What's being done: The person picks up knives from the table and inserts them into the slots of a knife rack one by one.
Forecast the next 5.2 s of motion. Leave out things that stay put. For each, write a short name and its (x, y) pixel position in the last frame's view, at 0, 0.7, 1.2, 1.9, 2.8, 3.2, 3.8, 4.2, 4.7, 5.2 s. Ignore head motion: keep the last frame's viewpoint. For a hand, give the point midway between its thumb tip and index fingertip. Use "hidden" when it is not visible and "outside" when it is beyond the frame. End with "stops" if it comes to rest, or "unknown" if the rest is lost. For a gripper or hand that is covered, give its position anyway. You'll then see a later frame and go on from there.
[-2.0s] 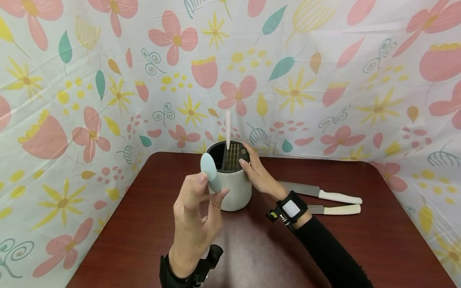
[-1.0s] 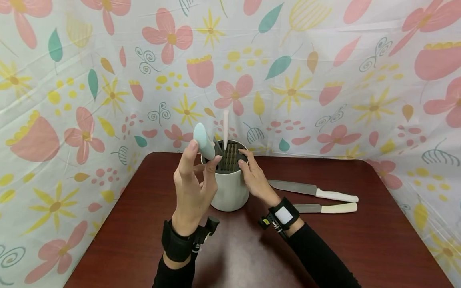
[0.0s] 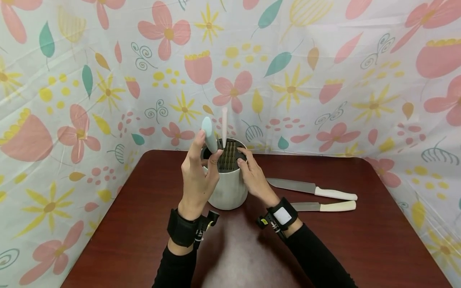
knife with light blue handle: (213, 150) (216, 149) (220, 149) (218, 149) (221, 147) (221, 146) (221, 145) (220, 141) (221, 141) (220, 147)
left hand: (220, 145) (221, 143) (224, 141) (222, 141) (224, 141) (225, 139) (226, 135) stops

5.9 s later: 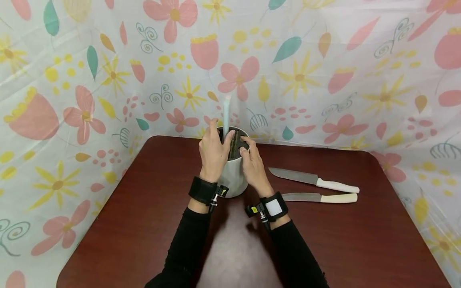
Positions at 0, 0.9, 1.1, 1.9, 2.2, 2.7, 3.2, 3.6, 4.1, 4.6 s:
left hand: (232, 125) (230, 132) (236, 144) (252, 178) (256, 192) (263, 203) (267, 207) (273, 211) (281, 222) (290, 230)
right hand: (248, 142) (250, 144) (253, 150) (282, 177) (287, 184) (295, 188) (322, 187) (338, 188) (356, 188) (363, 183)

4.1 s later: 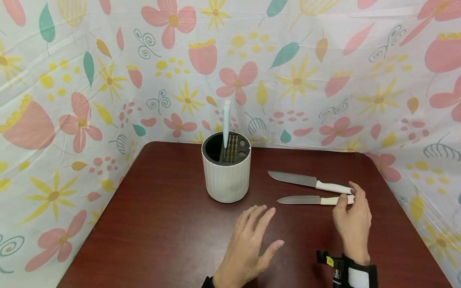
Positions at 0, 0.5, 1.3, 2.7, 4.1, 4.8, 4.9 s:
large knife with white handle: (315, 182) (315, 182) (315, 182) (314, 183) (316, 174) (322, 161) (323, 161)
left hand: (286, 226) (295, 233) (313, 246) (313, 247) (313, 247) (306, 235) (305, 234)
right hand: (356, 189) (361, 183) (354, 180) (346, 191) (352, 178) (355, 151) (356, 148)

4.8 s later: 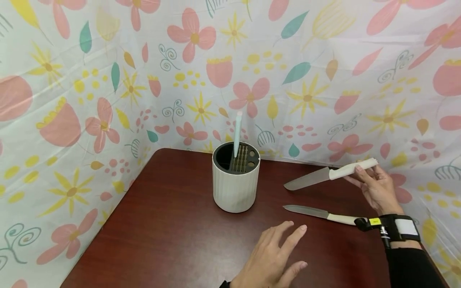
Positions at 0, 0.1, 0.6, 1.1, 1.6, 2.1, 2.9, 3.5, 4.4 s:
large knife with white handle: (330, 174) (331, 173) (329, 170) (325, 170) (320, 175) (312, 181) (298, 188) (292, 193) (286, 201)
left hand: (312, 246) (312, 245) (305, 230) (303, 220) (312, 211) (316, 203) (313, 197) (313, 201) (294, 200)
right hand: (363, 166) (364, 163) (362, 154) (356, 155) (347, 161) (332, 167) (314, 173) (299, 186) (286, 203)

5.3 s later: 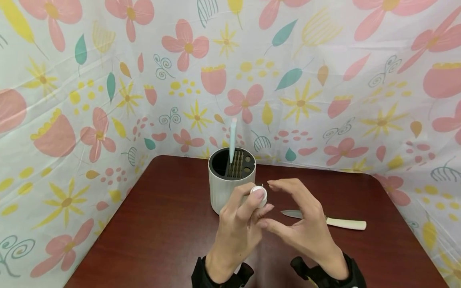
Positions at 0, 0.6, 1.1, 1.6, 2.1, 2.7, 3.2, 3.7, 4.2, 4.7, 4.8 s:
large knife with white handle: (261, 197) (248, 192) (246, 187) (240, 182) (241, 177) (237, 172) (241, 166) (242, 161) (241, 158) (242, 156) (243, 155)
left hand: (276, 200) (260, 199) (255, 201) (249, 198) (250, 191) (247, 185) (250, 177) (252, 168) (251, 164) (253, 160) (254, 159)
right hand: (272, 204) (266, 190) (256, 177) (248, 171) stops

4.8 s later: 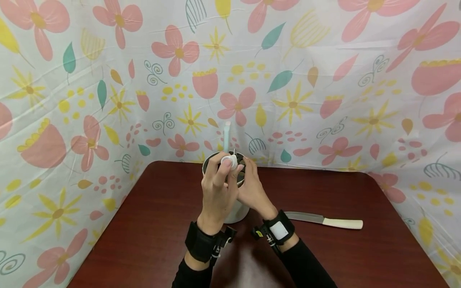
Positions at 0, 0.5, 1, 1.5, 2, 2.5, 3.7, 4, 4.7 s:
large knife with white handle: (233, 159) (235, 158) (235, 156) (235, 155) (237, 151) stops
left hand: (244, 163) (246, 158) (246, 154) (246, 150) (249, 144) (251, 139) stops

